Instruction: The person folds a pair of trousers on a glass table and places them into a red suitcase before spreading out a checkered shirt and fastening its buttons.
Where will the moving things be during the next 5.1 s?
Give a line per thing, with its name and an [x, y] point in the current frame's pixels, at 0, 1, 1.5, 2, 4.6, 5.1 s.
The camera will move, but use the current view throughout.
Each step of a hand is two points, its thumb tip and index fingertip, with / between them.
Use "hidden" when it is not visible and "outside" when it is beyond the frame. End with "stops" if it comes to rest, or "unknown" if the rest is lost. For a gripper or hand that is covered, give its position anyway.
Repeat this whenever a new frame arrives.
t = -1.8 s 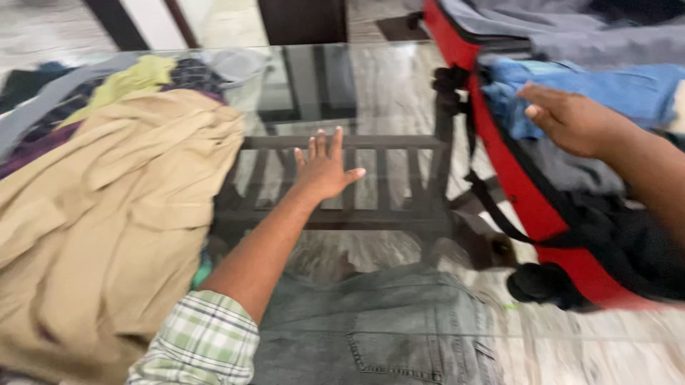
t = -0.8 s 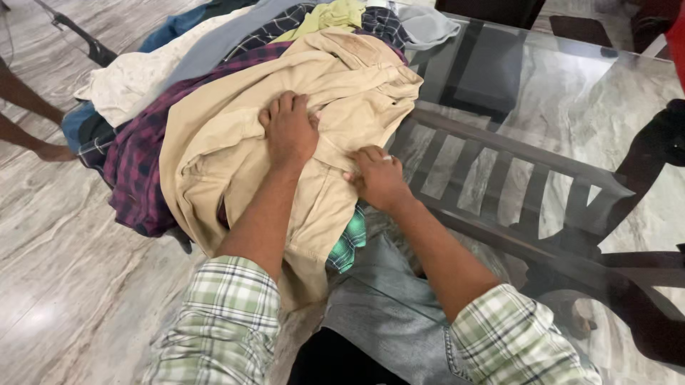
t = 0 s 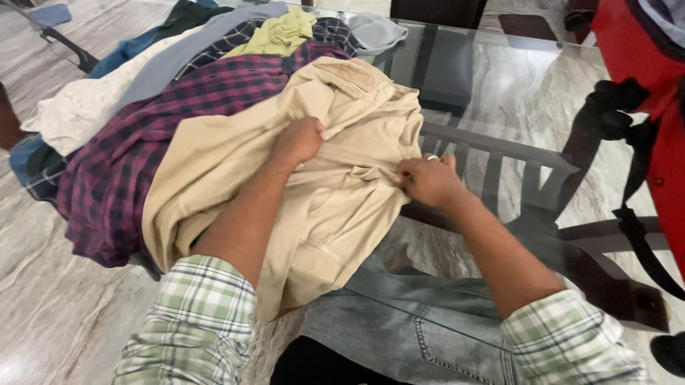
beige cargo trousers: [305, 182] [439, 181] [447, 175] [444, 159] [507, 102] [483, 106]
left hand: [319, 135]/[322, 132] [328, 110]/[321, 112] [411, 136]/[399, 104] [426, 123]/[412, 91] [387, 84]/[389, 75] unknown
right hand: [399, 180]/[401, 177] [552, 173]/[559, 174] [501, 156]/[513, 135] [499, 132]/[513, 109] [441, 93]/[439, 72] [414, 126]/[410, 119]

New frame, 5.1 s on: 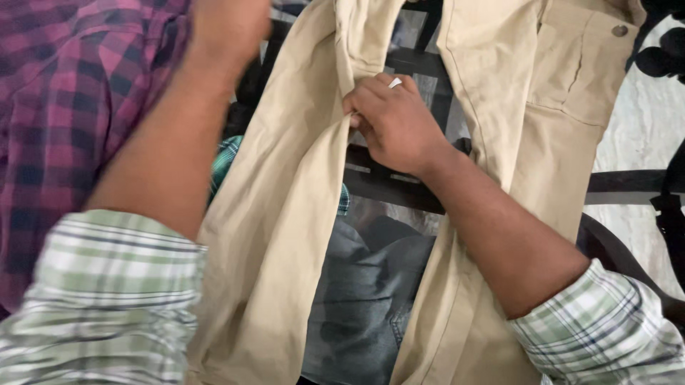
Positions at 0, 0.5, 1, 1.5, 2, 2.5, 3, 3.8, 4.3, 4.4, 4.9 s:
beige cargo trousers: [471, 107] [442, 119] [395, 174] [404, 197] [490, 180] [500, 175] [477, 234] [472, 241] [460, 253] [456, 233] [433, 188]
purple checkered shirt: [70, 107] [12, 154] outside [48, 147] stops
navy checked shirt: hidden [176, 58] [251, 77] stops
right hand: [358, 120]/[350, 111] [348, 110]/[349, 107] [399, 114]/[400, 118] [412, 174]/[415, 121] [467, 332]/[515, 268] [443, 363]/[480, 287] outside [425, 298]/[371, 234] [367, 314]/[347, 272] [374, 312]/[369, 278] [388, 252]/[389, 212]

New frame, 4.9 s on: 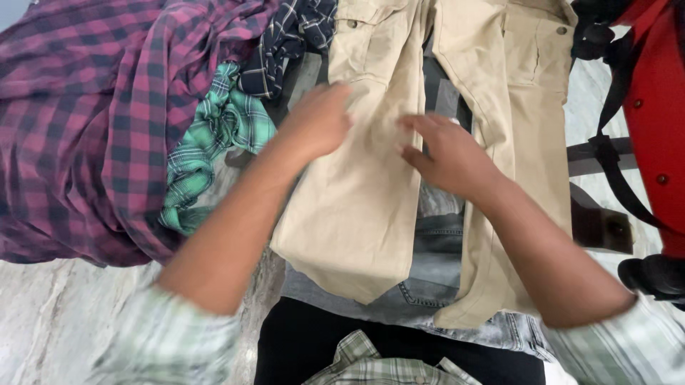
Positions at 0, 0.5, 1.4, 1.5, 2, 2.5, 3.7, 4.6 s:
beige cargo trousers: [428, 102] [450, 63] [473, 76] [474, 73] [462, 72] [458, 81] [460, 101] [434, 104]
left hand: [350, 119]/[349, 93] [405, 80]/[375, 37] [400, 45]/[396, 36] [429, 66]/[417, 64] [446, 106]/[449, 93] [475, 158]/[462, 127] [460, 257]/[477, 185] [304, 119]/[292, 112]
right hand: [401, 151]/[398, 120] [476, 88]/[499, 63] [532, 88]/[527, 74] [521, 97]/[524, 81] [496, 152]/[512, 123] [506, 190]/[523, 156] [462, 333]/[484, 239] [259, 261]/[274, 232]

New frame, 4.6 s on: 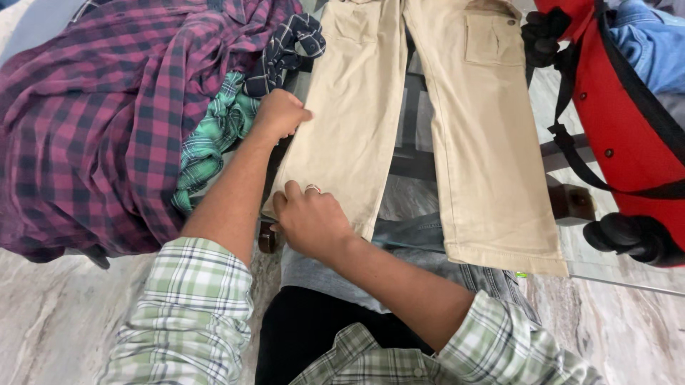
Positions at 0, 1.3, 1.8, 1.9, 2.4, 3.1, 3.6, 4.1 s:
beige cargo trousers: [423, 96] [446, 111] [504, 153] [517, 162] [492, 149] [467, 121] stops
left hand: [311, 117]/[300, 113] [344, 71]/[341, 71] [508, 53]/[511, 44] [529, 82]/[538, 74] [497, 80]/[485, 62] [401, 20]/[399, 20] [421, 5]/[418, 4] [511, 29]/[502, 26]
right hand: [278, 232]/[291, 206] [385, 161]/[398, 166] [598, 225]/[595, 215] [594, 249]/[588, 240] [544, 182]/[555, 165] [462, 103]/[486, 81] [485, 86]/[488, 84] [502, 94]/[529, 74]

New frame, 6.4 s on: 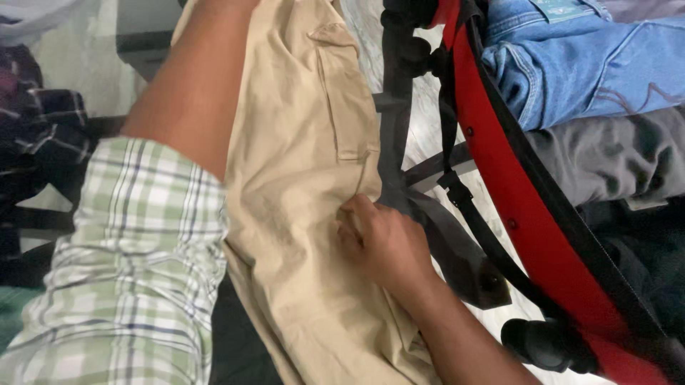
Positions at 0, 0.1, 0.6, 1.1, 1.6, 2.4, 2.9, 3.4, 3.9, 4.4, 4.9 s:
beige cargo trousers: [305, 160] [295, 164] [315, 195] [323, 163] [308, 154] [284, 163] [259, 205] [266, 226] [264, 260] [252, 315] [250, 300]
right hand: [340, 228]/[350, 208] [346, 219]/[353, 195] [346, 185]/[350, 147] [331, 107]/[336, 72] [333, 78]/[361, 31] [357, 186]/[357, 150] [372, 294]/[380, 264] [366, 343]/[365, 320] [372, 367]/[376, 349] outside outside/[385, 378]

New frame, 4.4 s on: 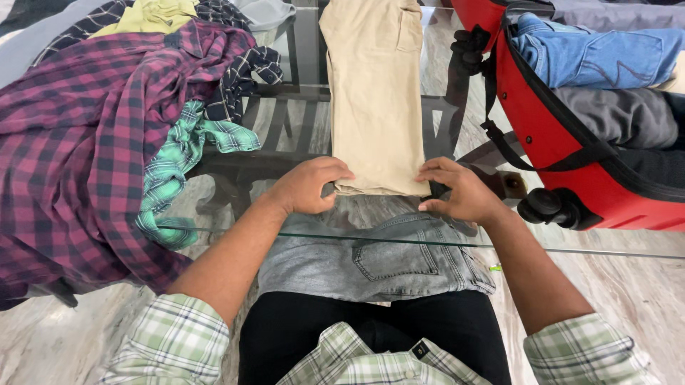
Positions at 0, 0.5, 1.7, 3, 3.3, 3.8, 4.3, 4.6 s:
left hand: [332, 194]/[353, 177] [337, 190]/[346, 176] [351, 175]/[352, 167] [348, 169]/[350, 155] [345, 167]/[344, 152] [347, 168]/[346, 158] [348, 177]/[367, 169] [342, 178]/[366, 165]
right hand: [419, 211]/[416, 181] [423, 186]/[423, 176] [435, 173]/[436, 180] [434, 176]/[433, 175] [435, 171]/[433, 178] [429, 179]/[442, 172] [437, 188]/[411, 173] [427, 187]/[418, 166]

